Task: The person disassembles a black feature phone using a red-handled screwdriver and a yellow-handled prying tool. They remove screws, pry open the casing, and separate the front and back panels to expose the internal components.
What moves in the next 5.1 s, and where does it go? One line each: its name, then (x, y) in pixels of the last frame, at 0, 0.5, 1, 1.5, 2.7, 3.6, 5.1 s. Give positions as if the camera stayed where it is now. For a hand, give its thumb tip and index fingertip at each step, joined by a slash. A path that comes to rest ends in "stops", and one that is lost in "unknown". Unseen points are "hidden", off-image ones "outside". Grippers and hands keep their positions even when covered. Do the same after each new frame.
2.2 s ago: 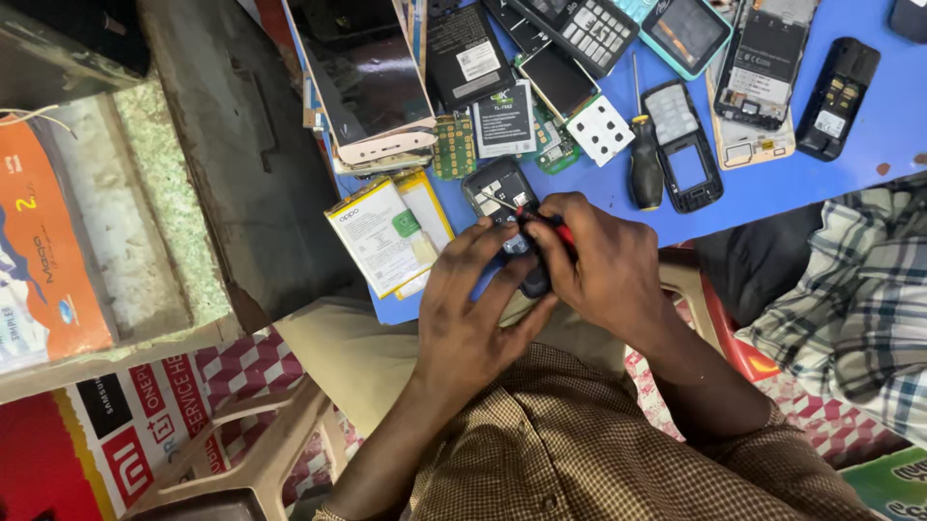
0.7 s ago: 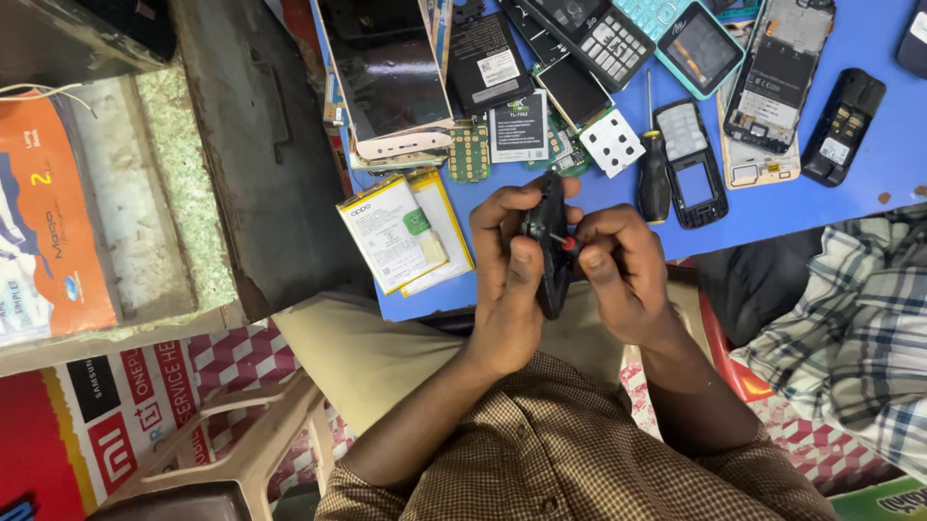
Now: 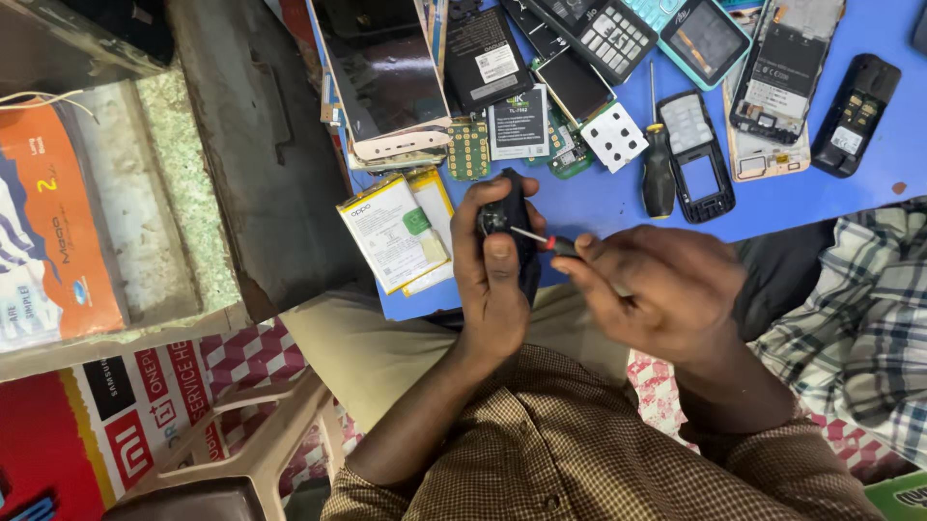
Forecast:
black feature phone: (511, 236) (501, 239) (495, 231) (499, 231) (545, 258) (526, 229) (515, 229)
red-handled screwdriver: (571, 249) (566, 247) (552, 229) (558, 236) (658, 245) (634, 245) (639, 244)
left hand: (498, 244)/(505, 187) (452, 225)/(480, 171) (432, 196)/(467, 154) (474, 216)/(477, 165) (597, 310)/(530, 223) (553, 244)/(520, 197) (550, 239)/(510, 200)
right hand: (563, 262)/(592, 255) (548, 254)/(577, 234) (531, 231)/(552, 211) (537, 242)/(559, 222) (642, 255)/(668, 236) (618, 256)/(635, 234) (638, 252)/(629, 220)

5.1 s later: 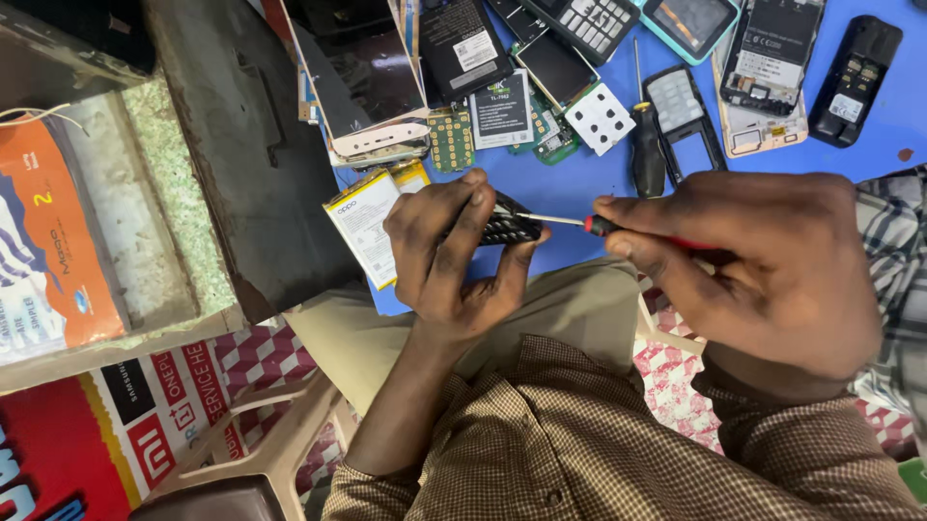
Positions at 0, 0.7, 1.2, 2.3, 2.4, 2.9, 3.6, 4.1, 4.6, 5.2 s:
black feature phone: (495, 221) (474, 219) (461, 186) (471, 180) (472, 180) (471, 177) (465, 176) (463, 176) (467, 183) (465, 184)
red-handled screwdriver: (623, 232) (646, 231) (556, 246) (547, 235) (548, 236) (565, 239) (575, 230) (570, 231) (556, 240) (563, 238)
left hand: (534, 230)/(486, 192) (526, 241)/(435, 181) (421, 197)/(389, 133) (455, 177)/(408, 139) (455, 178)/(408, 141) (450, 179)/(404, 138) (452, 172)/(401, 140) (448, 171)/(398, 141) (459, 179)/(404, 148) (439, 179)/(394, 151)
right hand: (623, 240)/(612, 207) (628, 235)/(638, 190) (562, 253)/(555, 223) (567, 245)/(542, 220) (571, 250)/(545, 222) (583, 257)/(560, 225) (600, 265)/(563, 217) (583, 239)/(559, 212) (578, 257)/(550, 223) (589, 259)/(554, 218)

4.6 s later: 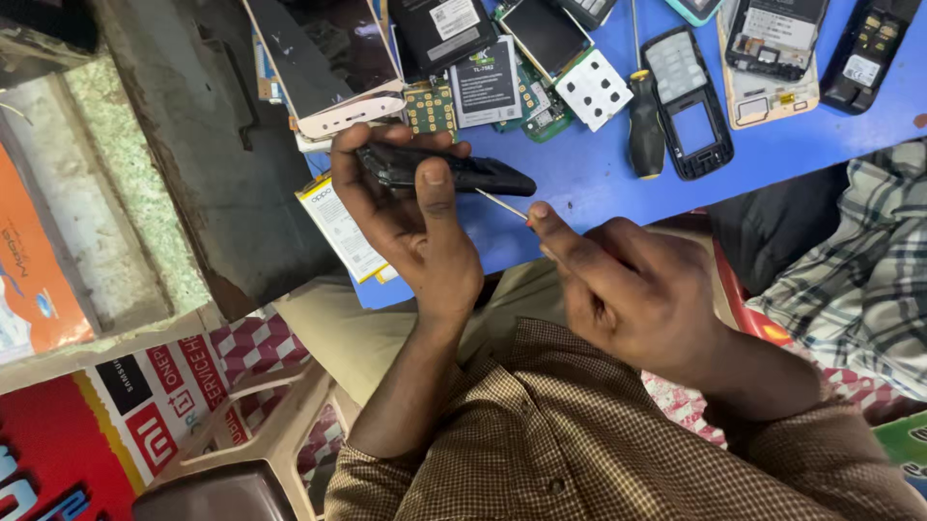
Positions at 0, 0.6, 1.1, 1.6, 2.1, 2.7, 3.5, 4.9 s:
black feature phone: (446, 171) (444, 172) (448, 168) (443, 164) (446, 160) (462, 160) stops
red-handled screwdriver: (546, 230) (554, 228) (589, 224) (591, 208) (608, 205) (620, 210) (583, 208) (606, 208)
left hand: (436, 167)/(374, 135) (414, 168)/(364, 137) (416, 168)/(369, 134) (413, 163)/(365, 138) (466, 166)/(350, 128) (484, 172)/(374, 120) (482, 172)/(376, 118) (492, 172)/(382, 122)
right hand: (571, 247)/(539, 212) (583, 248)/(543, 206) (596, 242)/(575, 205) (610, 229)/(587, 197) (603, 212)/(595, 177) (611, 214)/(604, 183) (616, 234)/(572, 197) (621, 230)/(588, 188)

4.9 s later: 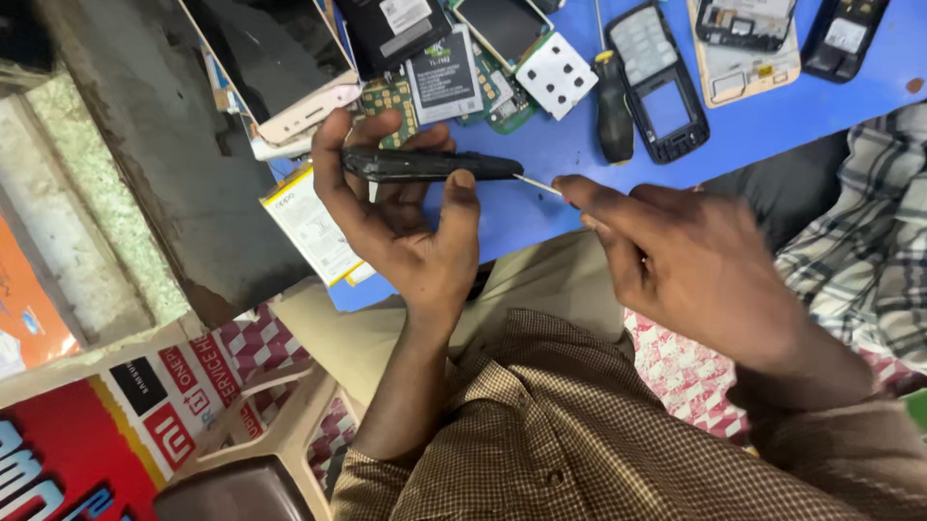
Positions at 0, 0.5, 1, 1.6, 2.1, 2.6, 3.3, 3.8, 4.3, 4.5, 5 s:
red-handled screwdriver: (582, 204) (570, 189) (564, 187) (556, 211) (559, 187) (566, 174) (592, 187) (579, 189) (590, 163) stops
left hand: (462, 174)/(342, 131) (444, 166)/(353, 142) (452, 176)/(357, 150) (452, 173)/(363, 159) (462, 176)/(368, 162) (471, 163)/(372, 140) (468, 165)/(366, 140) (465, 158)/(370, 147) (468, 166)/(376, 155) (468, 169)/(372, 158) (470, 173)/(380, 167)
right hand: (599, 225)/(562, 185) (605, 228)/(560, 170) (583, 206)/(545, 172) (575, 249)/(520, 179) (590, 234)/(549, 177) (599, 200)/(552, 161) (601, 200)/(570, 166) (590, 209)/(560, 165) (616, 171)/(571, 158) (626, 177)/(573, 157) (626, 176)/(577, 162)

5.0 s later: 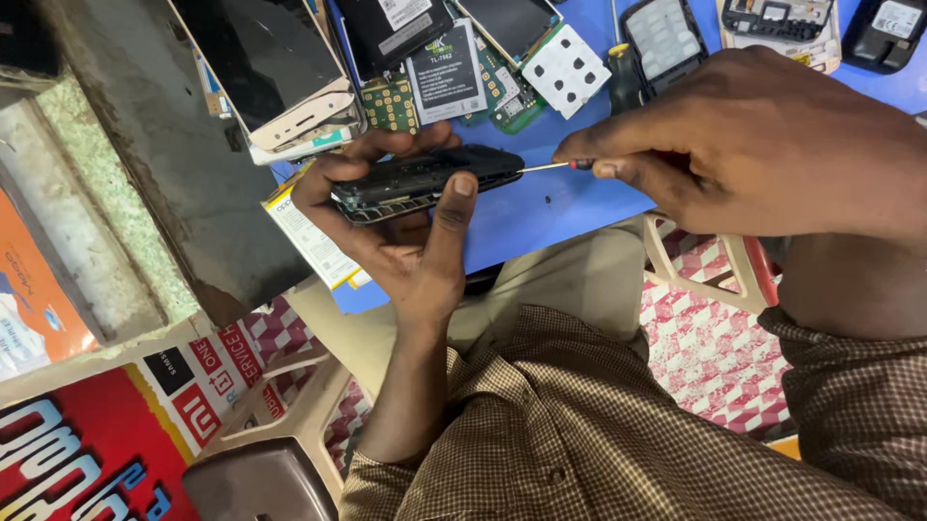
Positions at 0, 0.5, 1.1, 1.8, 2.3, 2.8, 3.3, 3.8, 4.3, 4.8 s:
black feature phone: (427, 181) (430, 187) (399, 197) (424, 218) (403, 208) (409, 227) (370, 239) (377, 217) stops
red-handled screwdriver: (597, 164) (597, 165) (627, 194) (585, 267) (564, 246) (576, 279) (566, 270) (559, 244) (553, 236) (541, 234)
left hand: (465, 180)/(369, 174) (471, 188)/(376, 186) (411, 205)/(326, 191) (380, 228)/(362, 182) (406, 229)/(331, 161) (398, 256)/(347, 152) (404, 272)/(301, 157) (423, 230)/(373, 204) (406, 225)/(368, 195) (382, 228)/(367, 202)
right hand: (636, 177)/(584, 160) (642, 179)/(586, 164) (652, 210)/(590, 174) (587, 276)/(559, 246) (584, 253)/(546, 233) (585, 269)/(543, 264) (579, 261)/(537, 257) (592, 257)/(522, 231) (573, 241)/(523, 221) (568, 247)/(517, 221)

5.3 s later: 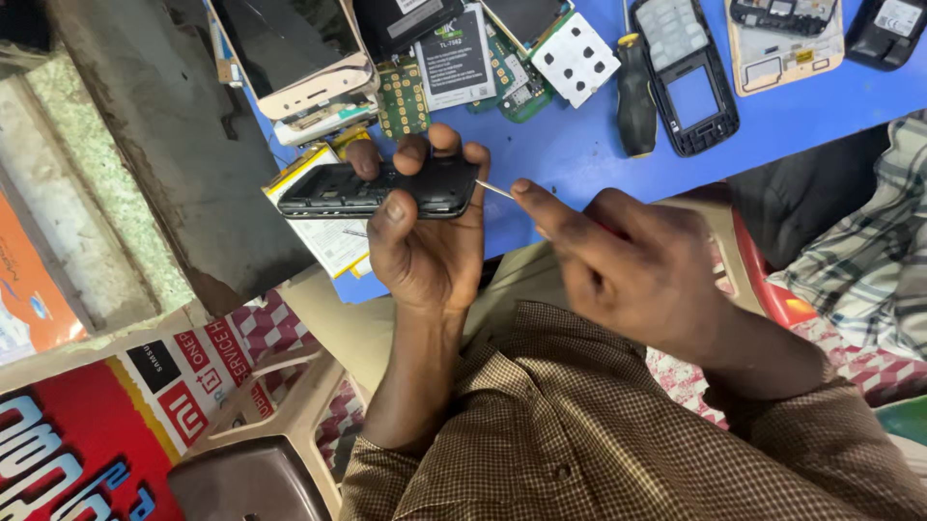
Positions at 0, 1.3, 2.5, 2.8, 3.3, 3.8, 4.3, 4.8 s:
red-handled screwdriver: (545, 211) (569, 189) (564, 202) (536, 211) (549, 207) (547, 207) (533, 214) (550, 213)
left hand: (406, 203)/(380, 184) (396, 185)/(393, 162) (382, 190)/(390, 164) (375, 195)/(380, 168) (389, 203)/(382, 181) (393, 211)/(386, 186) (391, 204)/(390, 183) (390, 212)/(390, 187)
right hand: (567, 226)/(522, 189) (604, 201)/(549, 185) (587, 212)/(543, 192) (564, 221)/(522, 186) (550, 217)/(521, 179) (560, 224)/(524, 185) (557, 231)/(518, 192) (550, 224)/(522, 193)

